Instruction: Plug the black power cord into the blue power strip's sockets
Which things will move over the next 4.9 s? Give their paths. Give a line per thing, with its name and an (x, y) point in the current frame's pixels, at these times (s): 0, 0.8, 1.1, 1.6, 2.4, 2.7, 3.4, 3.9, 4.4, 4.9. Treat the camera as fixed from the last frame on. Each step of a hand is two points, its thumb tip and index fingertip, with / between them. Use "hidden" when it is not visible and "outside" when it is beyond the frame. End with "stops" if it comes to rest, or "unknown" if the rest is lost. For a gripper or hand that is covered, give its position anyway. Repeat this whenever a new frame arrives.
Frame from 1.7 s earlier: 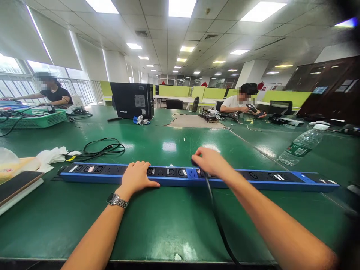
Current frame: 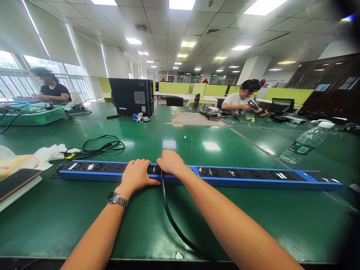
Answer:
black power cord with plug: (167, 210) (166, 210) (187, 201) (211, 210) (261, 210) (252, 205) (175, 208) (216, 206) (218, 209) (236, 202)
right hand: (162, 161)/(163, 161) (160, 165)/(161, 165) (173, 145)/(174, 147) (192, 165)/(193, 168) (222, 167)/(225, 170) (224, 156)/(225, 159) (161, 163)/(163, 164) (187, 158)/(190, 161) (193, 164)/(194, 166) (208, 150)/(209, 154)

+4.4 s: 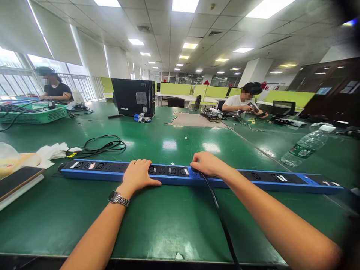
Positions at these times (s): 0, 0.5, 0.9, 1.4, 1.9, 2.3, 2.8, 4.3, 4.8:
black power cord with plug: (218, 210) (235, 203) (263, 211) (233, 209) (173, 209) (171, 210) (223, 209) (255, 207) (180, 209)
right hand: (193, 165)/(194, 167) (208, 152)/(210, 155) (222, 168)/(225, 171) (201, 155)/(203, 160) (163, 163)/(162, 164) (164, 158)/(165, 160) (193, 163)/(194, 167) (224, 157)/(225, 162) (163, 163)/(164, 166)

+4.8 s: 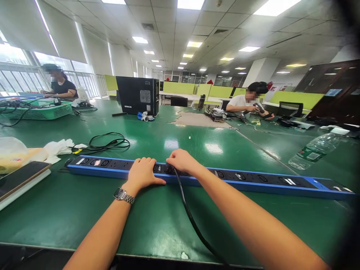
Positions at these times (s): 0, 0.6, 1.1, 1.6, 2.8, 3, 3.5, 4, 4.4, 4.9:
black power cord with plug: (186, 208) (172, 213) (232, 210) (254, 202) (198, 212) (185, 209) (214, 206) (221, 213) (276, 212) (270, 217)
right hand: (169, 161)/(170, 165) (167, 161)/(167, 163) (201, 164)/(201, 168) (224, 150)/(224, 154) (179, 160)/(178, 164) (170, 161)/(170, 163) (188, 155)/(188, 159) (199, 166)/(198, 169) (230, 159)/(234, 163) (231, 169)/(233, 172)

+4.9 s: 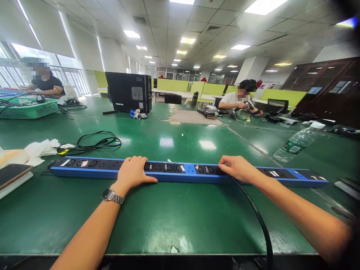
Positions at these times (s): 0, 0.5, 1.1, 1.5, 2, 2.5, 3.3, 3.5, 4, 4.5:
black power cord with plug: (255, 208) (197, 205) (181, 199) (218, 202) (249, 201) (251, 204) (145, 209) (151, 207) (150, 213) (157, 208)
left hand: (158, 181)/(148, 165) (157, 181)/(148, 165) (158, 182)/(148, 166) (158, 181)/(148, 165) (158, 181)/(148, 166) (157, 181)/(148, 166) (150, 159)/(148, 150) (159, 166)/(160, 157) (157, 169)/(164, 154) (160, 169)/(164, 160)
right hand: (220, 164)/(222, 168) (177, 160)/(177, 164) (170, 150)/(170, 154) (192, 163)/(193, 166) (215, 152)/(217, 157) (220, 165)/(222, 169) (196, 153)/(198, 164) (216, 151)/(218, 165) (222, 155)/(221, 169) (199, 160)/(200, 172)

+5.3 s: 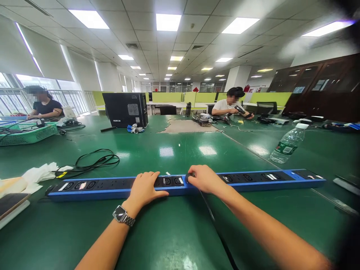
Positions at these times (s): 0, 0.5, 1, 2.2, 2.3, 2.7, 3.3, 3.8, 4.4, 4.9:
black power cord with plug: (214, 220) (259, 214) (253, 213) (164, 229) (172, 224) (215, 217) (253, 214) (252, 215) (179, 220) (190, 217)
left hand: (169, 193)/(162, 172) (165, 194)/(160, 177) (153, 195)/(146, 179) stops
right hand: (190, 178)/(187, 178) (224, 171)/(221, 172) (219, 175)/(218, 176) (155, 177)/(156, 177) (160, 171)/(160, 173) (190, 175)/(190, 178) (221, 170)/(222, 173) (219, 170)/(220, 173) (159, 172)/(159, 175) (171, 167)/(170, 170)

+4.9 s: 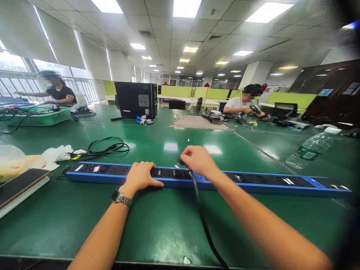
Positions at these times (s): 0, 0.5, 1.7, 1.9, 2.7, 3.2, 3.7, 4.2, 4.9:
black power cord with plug: (200, 210) (220, 215) (223, 212) (186, 212) (187, 210) (221, 213) (264, 210) (269, 214) (264, 218)
right hand: (183, 160)/(181, 162) (200, 168)/(199, 170) (198, 163)/(198, 166) (171, 165)/(171, 168) (176, 159)/(176, 161) (199, 170)/(198, 173) (231, 165)/(234, 170) (231, 172)/(233, 175) (227, 172)/(232, 176)

